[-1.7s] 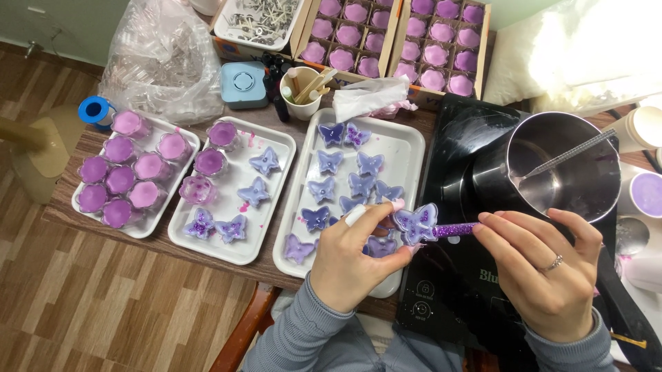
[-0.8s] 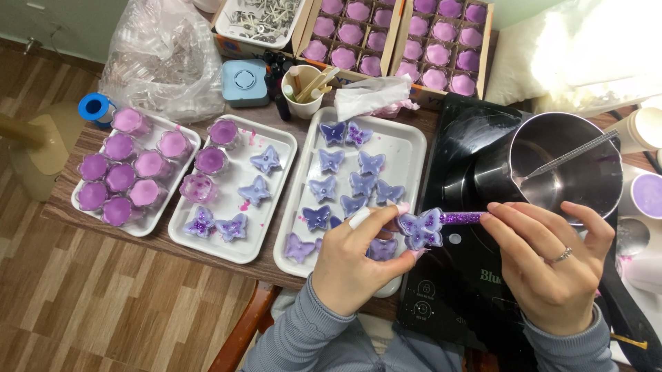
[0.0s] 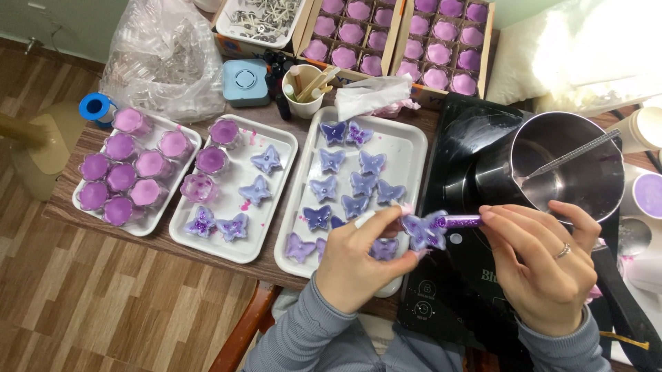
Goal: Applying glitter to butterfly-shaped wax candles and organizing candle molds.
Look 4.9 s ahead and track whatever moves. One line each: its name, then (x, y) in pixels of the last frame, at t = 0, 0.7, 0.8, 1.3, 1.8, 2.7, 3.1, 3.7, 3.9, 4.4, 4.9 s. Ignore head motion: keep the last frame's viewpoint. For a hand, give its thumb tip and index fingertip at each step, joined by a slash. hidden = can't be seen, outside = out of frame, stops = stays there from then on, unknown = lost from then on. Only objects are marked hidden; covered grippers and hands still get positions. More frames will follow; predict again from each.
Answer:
purple glitter tube: (458, 221) (449, 225) (447, 224) (448, 222) (460, 209) (455, 188) stops
lavender butterfly candle: (424, 230) (418, 228) (419, 228) (421, 229) (402, 202) (409, 145) stops
left hand: (416, 251)/(402, 207) (406, 249)/(402, 203) (407, 250)/(402, 204) (414, 254)/(401, 208) (398, 222)/(389, 182) (402, 159)/(400, 135) (398, 160)/(394, 137) (367, 159)/(366, 146) (364, 152)/(367, 151) (370, 165)/(371, 153) (366, 159)/(366, 155)
right hand: (486, 223)/(487, 217) (481, 225)/(472, 219) (485, 228)/(470, 221) (481, 223)/(472, 219) (457, 228)/(471, 199) (449, 203)/(457, 179) stops

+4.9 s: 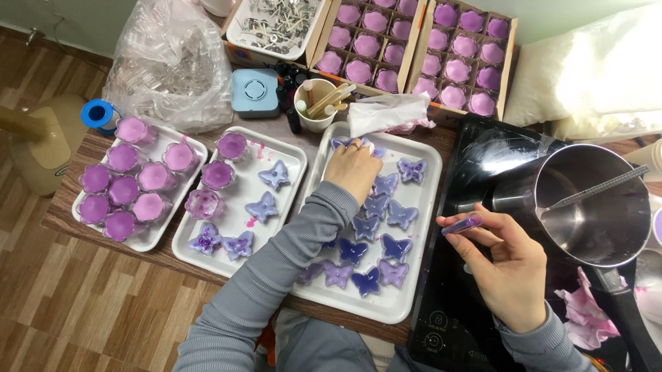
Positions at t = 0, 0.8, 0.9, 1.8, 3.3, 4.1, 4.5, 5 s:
purple glitter tube: (461, 224) (461, 225) (462, 225) (468, 231) (459, 257) (446, 253) (439, 252) (437, 254)
lavender butterfly candle: (386, 184) (393, 177) (393, 177) (394, 177) (421, 270) stops
left hand: (369, 179)/(370, 174) (383, 181)/(377, 171) (389, 187)/(379, 170) (392, 192)/(384, 169) (416, 285)/(403, 234) stops
right hand: (454, 239)/(463, 217) (454, 238)/(461, 222) (454, 239)/(461, 223) (461, 244)/(469, 226) (475, 254)/(490, 252) (482, 256)/(467, 250) (480, 257)/(459, 248) (472, 259)/(457, 248)

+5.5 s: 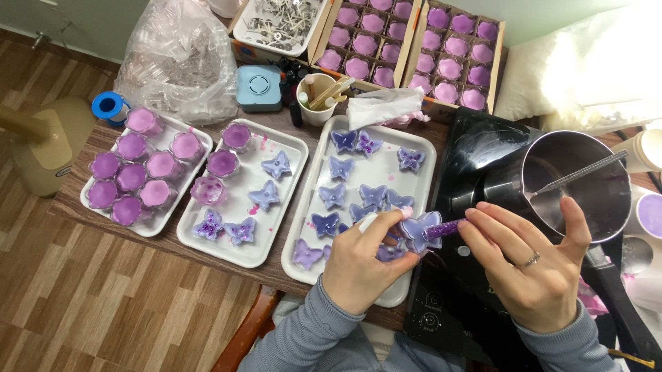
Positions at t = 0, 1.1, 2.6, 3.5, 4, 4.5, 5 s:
purple glitter tube: (444, 228) (450, 230) (444, 225) (459, 221) (456, 219) (446, 221) (444, 220)
right hand: (476, 233)/(463, 227) (486, 235)/(470, 227) (484, 226)/(465, 219) (499, 226)/(480, 218) (497, 225)/(477, 216) (486, 223)/(468, 218) (484, 224)/(467, 219)

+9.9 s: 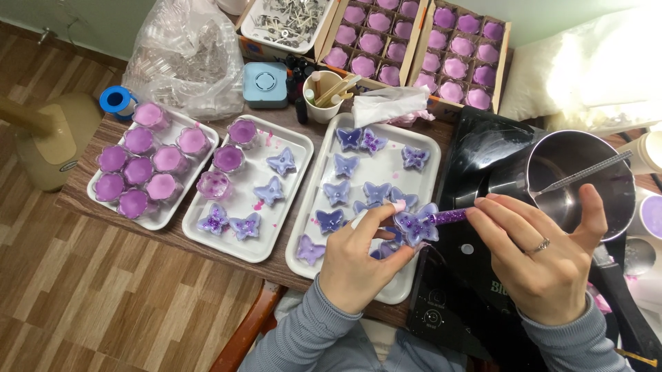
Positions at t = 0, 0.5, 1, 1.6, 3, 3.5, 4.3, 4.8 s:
purple glitter tube: (450, 216) (452, 215) (457, 215) (463, 215) (466, 193) (468, 195) (469, 193) (473, 191)
lavender butterfly candle: (417, 224) (418, 226) (418, 221) (417, 222) (413, 171) stops
lavender butterfly candle: (376, 193) (376, 193) (376, 193) (376, 193) (376, 193) (376, 193) (376, 193) (390, 187)
left hand: (418, 245)/(398, 202) (418, 246)/(399, 204) (414, 245)/(398, 202) (412, 244)/(397, 200) (405, 184)/(404, 166) (412, 185)/(401, 169) (383, 208)/(373, 183) (390, 203)/(374, 184)
right hand: (491, 219)/(472, 214) (493, 218)/(475, 212) (499, 220)/(479, 213) (475, 218)/(482, 206) (461, 212)/(465, 191) (464, 211)/(468, 193) (466, 210)/(470, 191) (466, 207)/(472, 188)

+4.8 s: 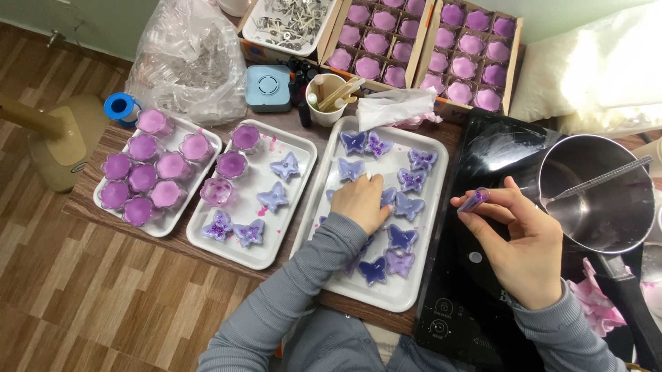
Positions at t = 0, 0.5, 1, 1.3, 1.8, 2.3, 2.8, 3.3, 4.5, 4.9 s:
purple glitter tube: (473, 200) (471, 201) (461, 201) (450, 200) (430, 200) (413, 199) (402, 203) (370, 219) stops
lavender butterfly candle: (387, 196) (385, 187) (387, 185) (386, 181) (386, 181) (373, 190) (364, 211) (345, 229) (353, 239) (352, 239)
left hand: (391, 209)/(374, 189) (385, 200)/(374, 181) (376, 191)/(372, 181) (375, 192)/(372, 176) (386, 198)/(375, 180) (378, 206)/(368, 177) (362, 229)/(357, 194) (350, 241)/(327, 193) (363, 250)/(333, 197) (361, 249)/(331, 196)
right hand: (466, 216)/(472, 198) (465, 218)/(470, 198) (457, 218)/(461, 198) (447, 218)/(449, 199) (424, 216)/(426, 195) (409, 221)/(412, 197) (404, 221)/(408, 200) (389, 219)/(380, 203) (403, 219)/(384, 203) (404, 221)/(388, 205)

